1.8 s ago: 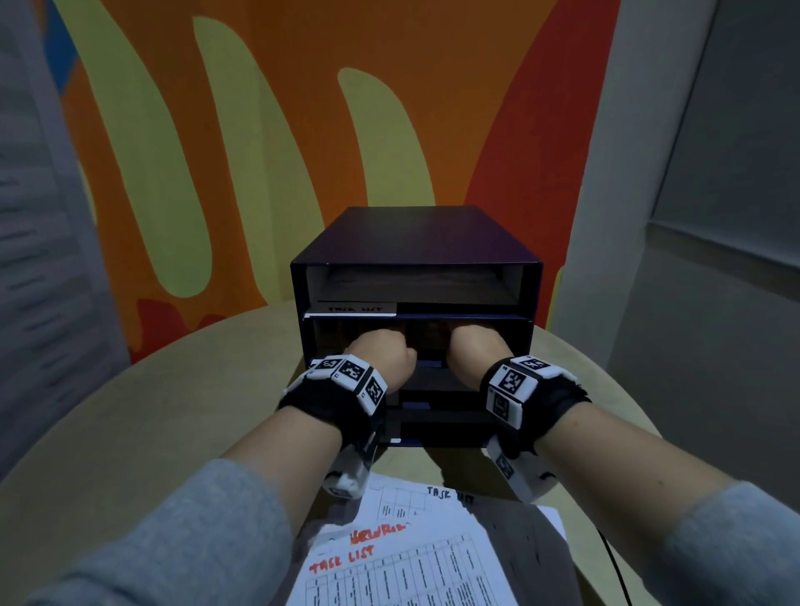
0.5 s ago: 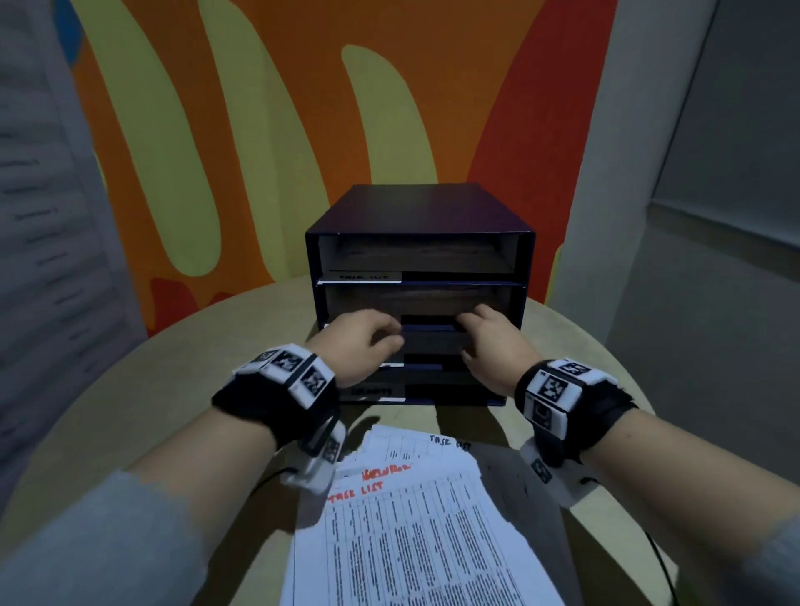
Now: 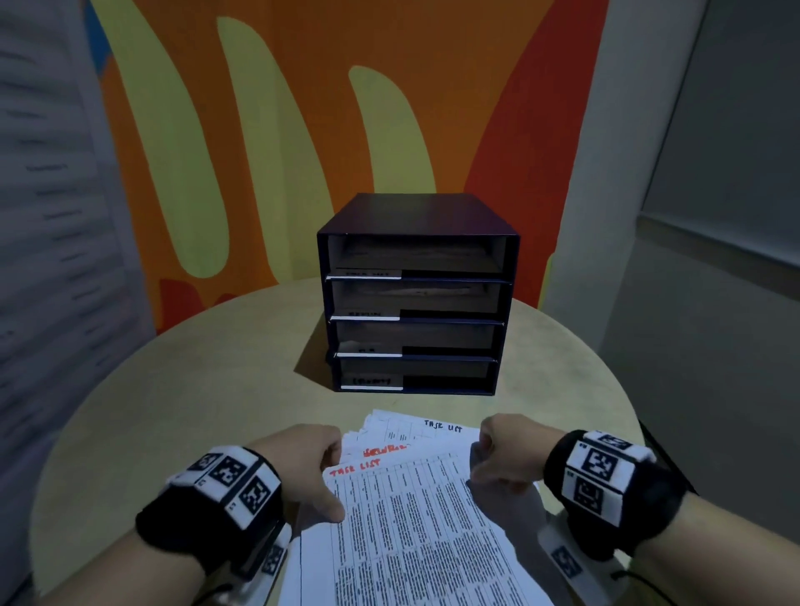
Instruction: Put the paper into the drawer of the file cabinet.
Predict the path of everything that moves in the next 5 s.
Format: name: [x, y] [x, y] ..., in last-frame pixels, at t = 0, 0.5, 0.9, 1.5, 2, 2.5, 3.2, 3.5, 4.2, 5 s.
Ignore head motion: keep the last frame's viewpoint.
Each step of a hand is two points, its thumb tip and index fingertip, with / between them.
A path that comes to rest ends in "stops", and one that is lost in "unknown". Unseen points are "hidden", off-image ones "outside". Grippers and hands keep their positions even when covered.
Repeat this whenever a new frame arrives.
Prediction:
printed sheets with red "TASK LIST" heading: [419, 544] [405, 535] [403, 528] [415, 509] [413, 422] [410, 396] [409, 315] [414, 288] [414, 263] [421, 257]
left hand: [347, 515]/[336, 465] [336, 444]/[337, 449] [320, 421]/[320, 429] [328, 429]/[328, 423] [337, 390]/[337, 370] [334, 386]/[328, 368] [345, 351]/[326, 318] [353, 310]/[326, 285] [401, 301]/[409, 290] [423, 265]/[416, 272]
right hand: [472, 478]/[491, 463] [476, 495]/[482, 475] [474, 476]/[490, 469] [488, 431]/[498, 439] [483, 373]/[464, 358] [491, 376]/[482, 381] [488, 333]/[493, 315] [503, 332]/[499, 314] [470, 285]/[461, 283] [458, 272]/[446, 264]

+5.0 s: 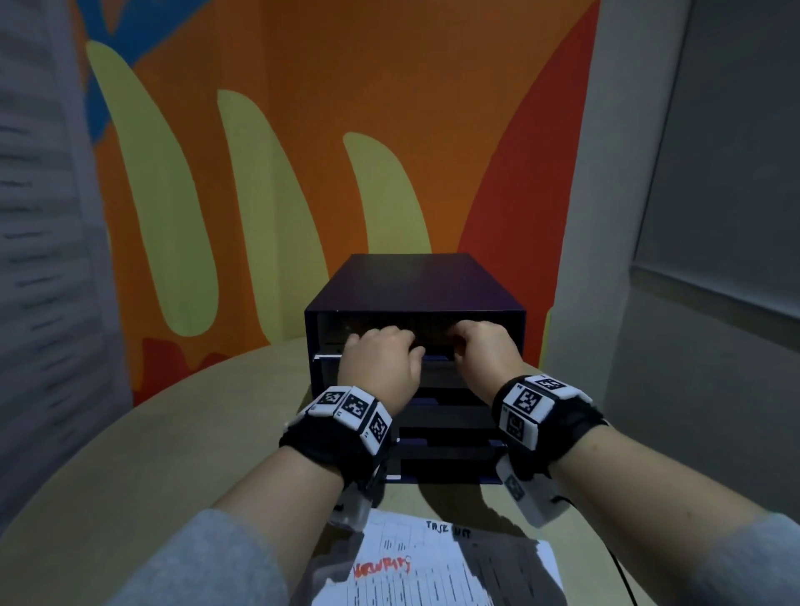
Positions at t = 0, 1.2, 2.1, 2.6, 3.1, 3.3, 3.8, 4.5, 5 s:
printed sheets with red "SECURITY" heading: [419, 585] [419, 585] [419, 585] [419, 585] outside outside [420, 547] [426, 594] [431, 589]
left hand: [421, 342]/[413, 348] [428, 341]/[403, 375] [376, 442]/[367, 403] outside/[343, 559] [337, 592]/[329, 585] [329, 564]/[322, 577] [335, 478]/[334, 463] [358, 571]/[343, 498] [325, 567]/[339, 496]
right hand: [460, 347]/[446, 337] [451, 345]/[454, 355] [476, 418]/[471, 359] outside/[452, 540] outside/[473, 560] [474, 575]/[487, 555] [484, 517]/[468, 479] [491, 574]/[489, 552] outside/[500, 588]

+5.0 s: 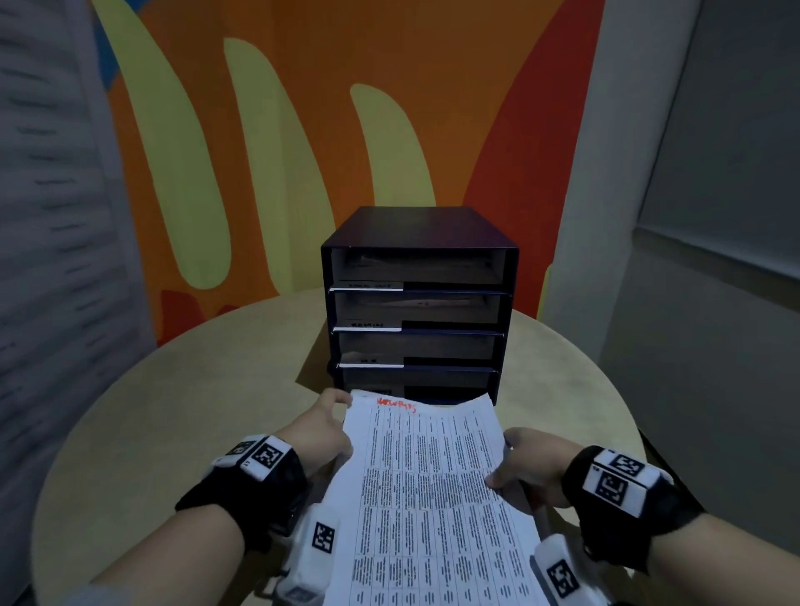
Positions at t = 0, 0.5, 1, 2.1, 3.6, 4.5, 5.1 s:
printed sheets with red "SECURITY" heading: [429, 497] [416, 445] [421, 418] [434, 397] hidden hidden hidden
left hand: [342, 457]/[352, 408] [337, 459]/[351, 434] [349, 435]/[361, 417] [374, 399]/[390, 400] [406, 388]/[388, 391] [404, 389]/[379, 400] [385, 421]/[377, 403]
right hand: [490, 489]/[486, 478] [489, 470]/[493, 461] [472, 443]/[476, 425] [462, 401]/[471, 405] [418, 391]/[433, 395] [424, 395]/[444, 402] [461, 413]/[472, 416]

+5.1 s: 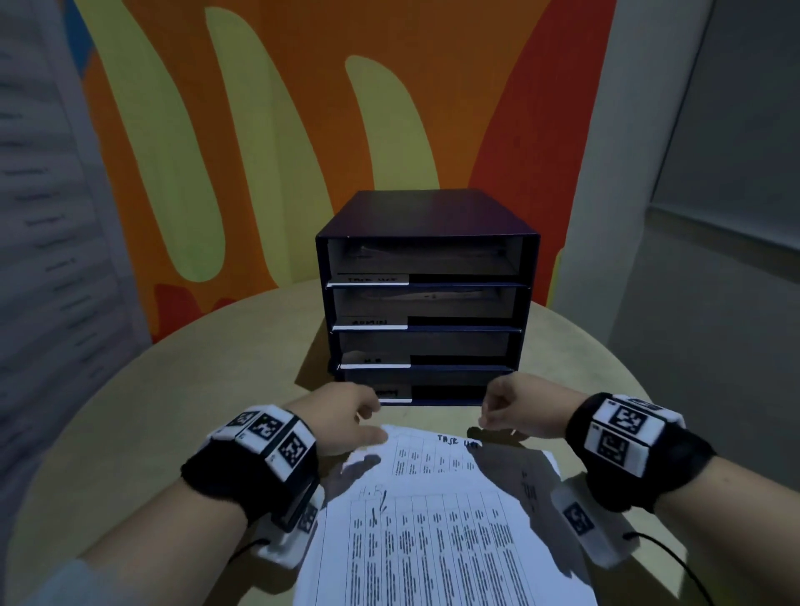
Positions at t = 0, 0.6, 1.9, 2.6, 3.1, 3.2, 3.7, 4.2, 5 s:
hole-punched printed sheets marked "H.R.": [428, 556] [431, 566] [424, 503] [425, 497] [424, 503] [424, 501] [428, 367] [420, 370] [431, 473]
left hand: [392, 430]/[383, 408] [371, 549]/[368, 469] [335, 392]/[344, 399] [349, 478]/[362, 455] [344, 483]/[353, 463] [346, 484]/[353, 460] [339, 387]/[349, 363] [337, 397]/[350, 361] [347, 493]/[350, 449]
right hand: [476, 419]/[487, 422] [485, 525]/[486, 457] [490, 427]/[475, 407] [502, 476]/[476, 468] [506, 480]/[486, 471] [504, 477]/[482, 470] [519, 357]/[499, 317] [495, 402]/[481, 374] [523, 498]/[506, 495]

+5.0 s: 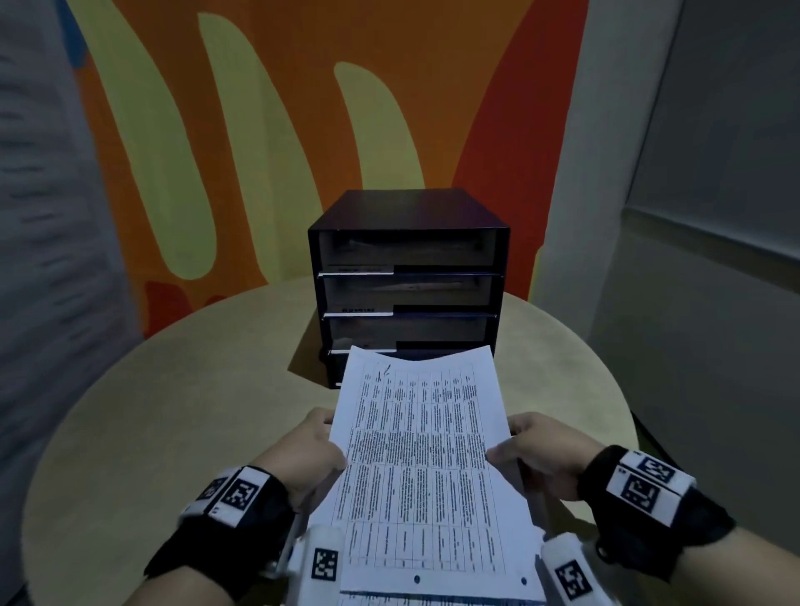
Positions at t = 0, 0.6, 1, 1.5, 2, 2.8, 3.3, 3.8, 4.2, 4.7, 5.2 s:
hole-punched printed sheets marked "H.R.": [418, 456] [415, 414] [413, 367] [409, 358] [403, 343] [407, 336] [410, 335] [405, 340] [406, 356] [411, 348] [412, 343]
left hand: [338, 462]/[340, 424] [348, 433]/[335, 374] [374, 368]/[363, 345] [394, 432]/[409, 368] [373, 386]/[415, 337] [393, 361]/[408, 316] [367, 366]/[389, 317] [342, 383]/[381, 319] [369, 413]/[375, 346] [379, 401]/[370, 341] [377, 401]/[382, 362]
right hand: [495, 461]/[481, 460] [481, 411]/[472, 415] [460, 388]/[457, 371] [460, 381]/[454, 367] [450, 350]/[457, 351] [453, 356]/[436, 327] [463, 351]/[443, 316] [467, 368]/[442, 323] [449, 405]/[446, 349] [470, 381]/[462, 345] [465, 368]/[458, 347]

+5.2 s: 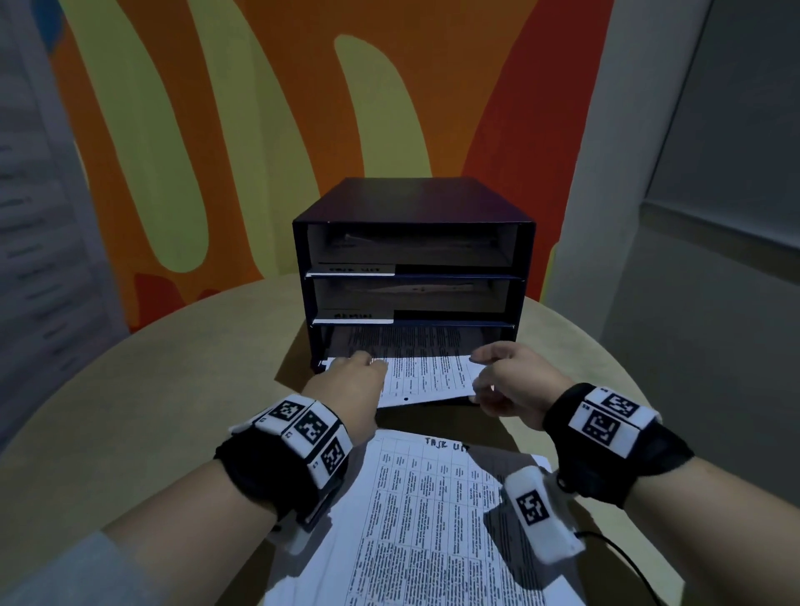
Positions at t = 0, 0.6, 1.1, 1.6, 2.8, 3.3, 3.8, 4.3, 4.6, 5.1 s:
hole-punched printed sheets marked "H.R.": [415, 356] [405, 393] [411, 442] [411, 403] [414, 344] [409, 344] hidden hidden hidden hidden
left hand: [373, 424]/[380, 376] [324, 419]/[319, 392] [310, 484]/[321, 433] [323, 431]/[319, 387] [406, 364]/[395, 350] [391, 379]/[391, 355] [399, 375]/[385, 375] [386, 370]/[394, 343] [388, 375]/[387, 364] [391, 371]/[381, 345]
right hand: [477, 387]/[468, 361] [483, 449]/[477, 421] [511, 493]/[489, 456] [505, 437]/[488, 407] [431, 372]/[431, 368] [428, 359]/[423, 350] [427, 350]/[435, 369] [447, 348]/[455, 366] [447, 353]/[449, 365] [459, 358]/[459, 361]

